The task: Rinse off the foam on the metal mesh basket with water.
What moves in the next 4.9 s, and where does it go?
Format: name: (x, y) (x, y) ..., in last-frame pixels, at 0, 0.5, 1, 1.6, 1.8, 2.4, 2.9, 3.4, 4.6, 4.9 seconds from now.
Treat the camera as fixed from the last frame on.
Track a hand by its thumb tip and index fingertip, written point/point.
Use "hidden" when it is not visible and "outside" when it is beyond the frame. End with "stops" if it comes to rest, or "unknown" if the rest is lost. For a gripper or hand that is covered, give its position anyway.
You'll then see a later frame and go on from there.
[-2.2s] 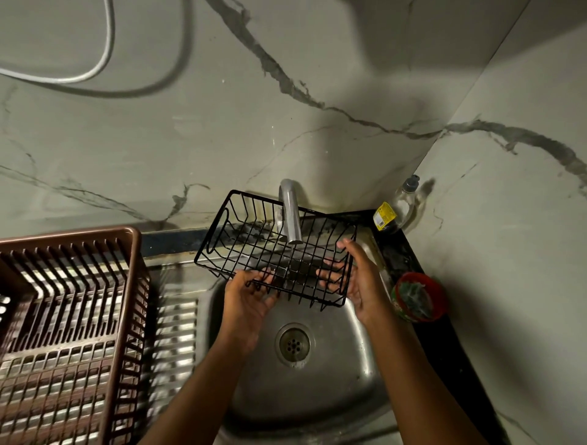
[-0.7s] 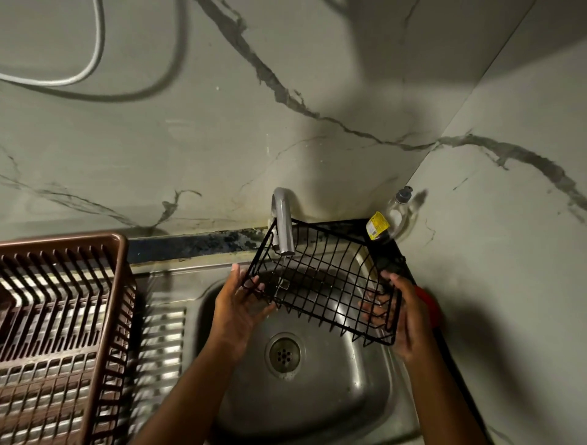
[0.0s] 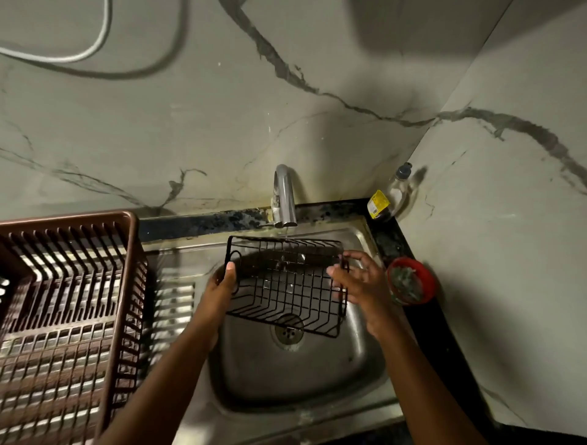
black wire mesh basket: (286, 284) (269, 295) (272, 287) (262, 283) (262, 281) (247, 268) (242, 255) (238, 262) (251, 265) (255, 253)
left hand: (231, 261)/(240, 263) (237, 278)/(251, 277) (232, 274)/(248, 280) (262, 278)/(245, 284) (269, 285)/(242, 286) (268, 276)/(230, 278) (255, 260)/(235, 268) (200, 260)/(223, 273) (206, 265)/(220, 277) (208, 264)/(241, 265)
right hand: (327, 270)/(339, 256) (270, 352)/(274, 304) (307, 275)/(301, 281) (289, 251)/(290, 242) (288, 251)/(284, 241) (276, 238)/(276, 227) (266, 222)/(269, 209) (258, 231)/(260, 219) (288, 245)/(284, 256) (288, 235)/(283, 239)

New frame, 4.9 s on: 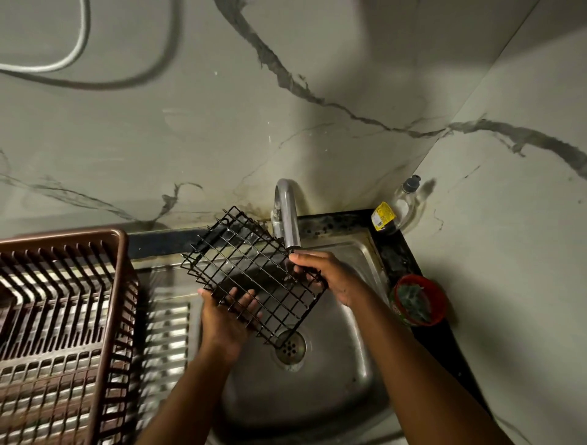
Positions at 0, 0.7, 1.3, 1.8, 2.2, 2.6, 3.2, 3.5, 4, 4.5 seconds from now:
black wire mesh basket: (255, 275) (260, 278) (256, 294) (253, 304) (262, 296) (266, 301) (289, 299) (296, 306) (293, 299) (272, 294)
left hand: (204, 287)/(239, 287) (216, 294)/(243, 283) (221, 287)/(250, 279) unknown
right hand: (291, 257)/(285, 259) (301, 257)/(299, 253) (286, 278)/(288, 269) (279, 346)/(277, 333) (312, 317)/(305, 308) (304, 290)/(293, 280) (323, 286)/(315, 280) (330, 300)/(321, 291) (323, 282)/(314, 279) (296, 261)/(286, 264)

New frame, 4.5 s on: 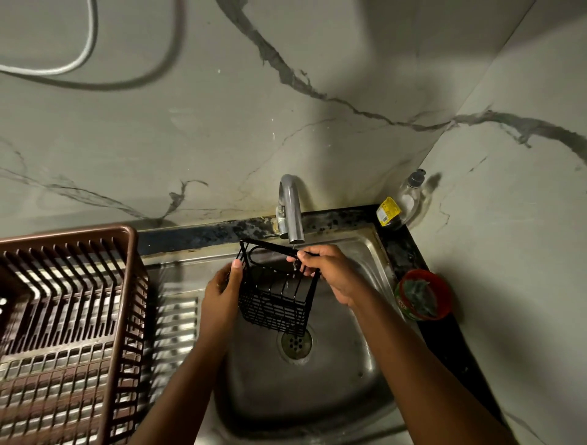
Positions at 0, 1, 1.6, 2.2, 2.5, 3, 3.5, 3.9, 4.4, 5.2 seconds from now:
black wire mesh basket: (277, 288) (289, 285) (273, 288) (264, 290) (269, 303) (258, 307) (260, 303) (270, 305) (285, 319) (279, 364)
left hand: (240, 262)/(249, 265) (282, 254)/(268, 246) (259, 261)/(229, 244) (268, 246)/(260, 264) (240, 258)/(242, 293) (196, 282)/(213, 290) (198, 295)/(217, 299) (230, 294)/(229, 299) (245, 307)/(240, 310) (214, 378)/(220, 355)
right hand: (300, 256)/(291, 259) (320, 248)/(308, 250) (300, 249)/(287, 254) (273, 251)/(264, 251) (291, 256)/(283, 250) (327, 261)/(306, 267) (310, 253)/(309, 277) (318, 263)/(319, 282) (340, 285)/(341, 284) (357, 355)/(362, 334)

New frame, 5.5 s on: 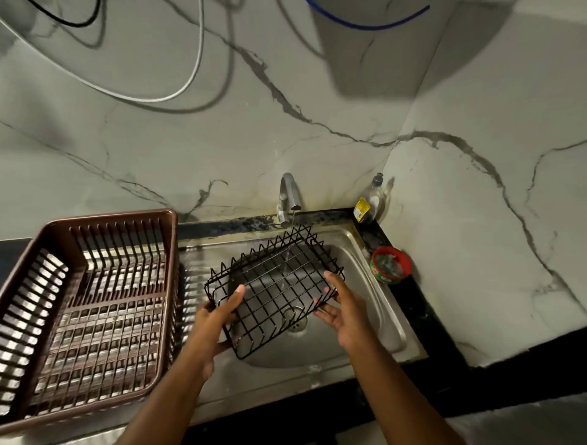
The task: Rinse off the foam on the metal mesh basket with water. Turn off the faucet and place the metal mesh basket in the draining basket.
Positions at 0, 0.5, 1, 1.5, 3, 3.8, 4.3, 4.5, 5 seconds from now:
black wire mesh basket: (274, 290) (269, 306) (293, 290) (296, 302) (293, 311) (291, 302) stops
left hand: (246, 289)/(236, 295) (229, 294)/(231, 299) (258, 267)/(254, 283) (275, 283)/(258, 298) (267, 303)/(263, 310) (276, 228)/(269, 226) (272, 217)/(273, 211) (284, 212)/(283, 208) (282, 252)/(281, 250)
right hand: (324, 277)/(327, 282) (322, 275)/(327, 284) (334, 277)/(341, 282) (327, 307)/(328, 311) (323, 322)/(328, 322) (299, 251)/(298, 242) (291, 238)/(283, 236) (293, 236)/(287, 232) (299, 259)/(294, 249)

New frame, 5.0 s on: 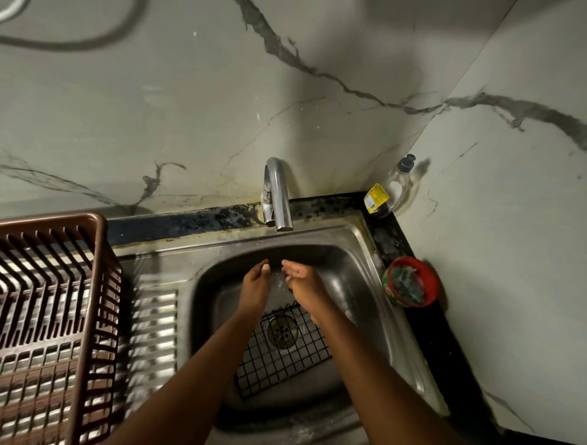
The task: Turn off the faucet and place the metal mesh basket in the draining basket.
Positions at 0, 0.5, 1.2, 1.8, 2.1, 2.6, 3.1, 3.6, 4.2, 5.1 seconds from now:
black wire mesh basket: (281, 349) (283, 348) (287, 347) (253, 396) outside outside outside outside outside outside
left hand: (267, 266)/(266, 259) (248, 327)/(229, 316) (257, 345)/(234, 325) (222, 392)/(190, 338) outside/(148, 394) outside outside outside outside outside
right hand: (289, 279)/(284, 261) (326, 332)/(342, 323) (306, 345)/(337, 326) (306, 336)/(340, 320) (299, 376)/(310, 365) (183, 392)/(214, 346) outside/(34, 312) outside/(42, 288) (11, 326)/(58, 278) outside/(62, 301)

